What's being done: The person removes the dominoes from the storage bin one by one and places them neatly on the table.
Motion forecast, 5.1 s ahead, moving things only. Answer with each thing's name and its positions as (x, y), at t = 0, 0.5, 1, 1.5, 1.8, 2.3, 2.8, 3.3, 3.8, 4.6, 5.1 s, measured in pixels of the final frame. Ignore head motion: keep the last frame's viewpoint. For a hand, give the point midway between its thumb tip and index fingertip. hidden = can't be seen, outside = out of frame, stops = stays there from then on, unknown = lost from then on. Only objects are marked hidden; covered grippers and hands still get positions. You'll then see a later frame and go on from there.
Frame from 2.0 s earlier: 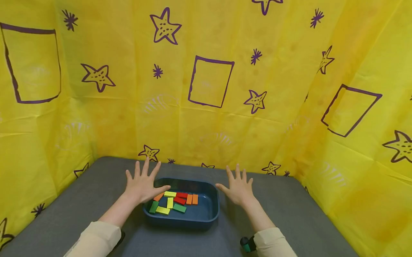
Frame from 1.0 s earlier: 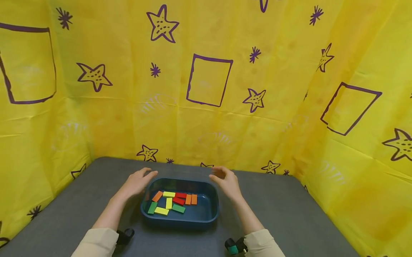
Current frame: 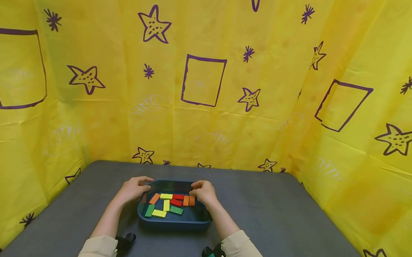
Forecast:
orange domino: (192, 201) (192, 201) (191, 202) (191, 203) (191, 202) (192, 193) (202, 179) (215, 176) (219, 185) (219, 189) (220, 189)
right hand: (187, 192) (188, 202) (188, 205) (188, 207) (188, 206) (189, 197) (198, 180) (213, 178) (218, 187) (219, 193) (219, 194)

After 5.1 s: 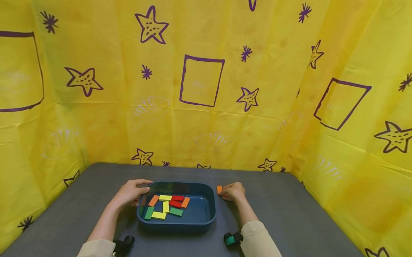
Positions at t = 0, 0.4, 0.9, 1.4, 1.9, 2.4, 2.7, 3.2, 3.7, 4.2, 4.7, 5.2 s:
right hand: (219, 194) (219, 194) (219, 191) (215, 183) (204, 178) (193, 181) (188, 188) (183, 194) (183, 200) (182, 205) (182, 205) (181, 202)

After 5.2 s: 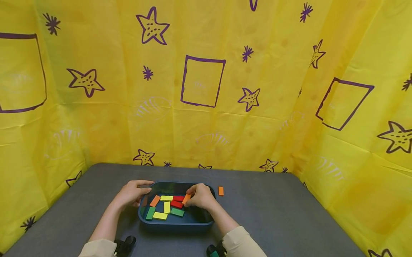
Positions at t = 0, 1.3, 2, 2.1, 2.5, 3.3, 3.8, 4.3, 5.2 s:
orange domino: (187, 199) (206, 178) (225, 181) (227, 182) (227, 188) stops
right hand: (182, 202) (203, 180) (224, 183) (226, 184) (228, 189) (227, 192) (226, 191) (221, 178) (184, 195)

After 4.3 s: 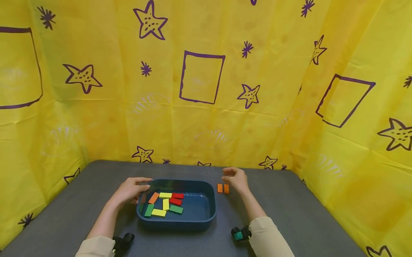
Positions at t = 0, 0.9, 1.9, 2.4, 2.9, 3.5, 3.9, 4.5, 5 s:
green domino: (176, 209) (176, 209) (175, 209) (176, 210) (176, 206) (183, 193) (192, 181) (214, 173) (225, 175)
right hand: (220, 176) (182, 192) (174, 212) (174, 213) (176, 208) (183, 195) (191, 184) (214, 177) (225, 179)

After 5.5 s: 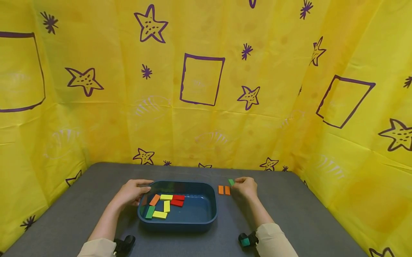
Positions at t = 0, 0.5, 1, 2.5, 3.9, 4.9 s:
green domino: (232, 183) (233, 188) stops
right hand: (233, 186) (234, 192) (234, 194) (231, 186) (184, 187) (175, 204)

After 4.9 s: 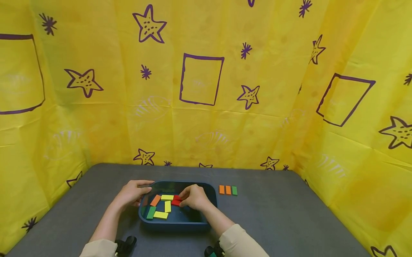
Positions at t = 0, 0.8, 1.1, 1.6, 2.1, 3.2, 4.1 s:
red domino: (176, 203) (177, 204) (176, 202) (181, 190) (191, 180) (221, 172) (237, 180)
right hand: (176, 205) (176, 207) (176, 205) (180, 195) (190, 184) (221, 177) (238, 185)

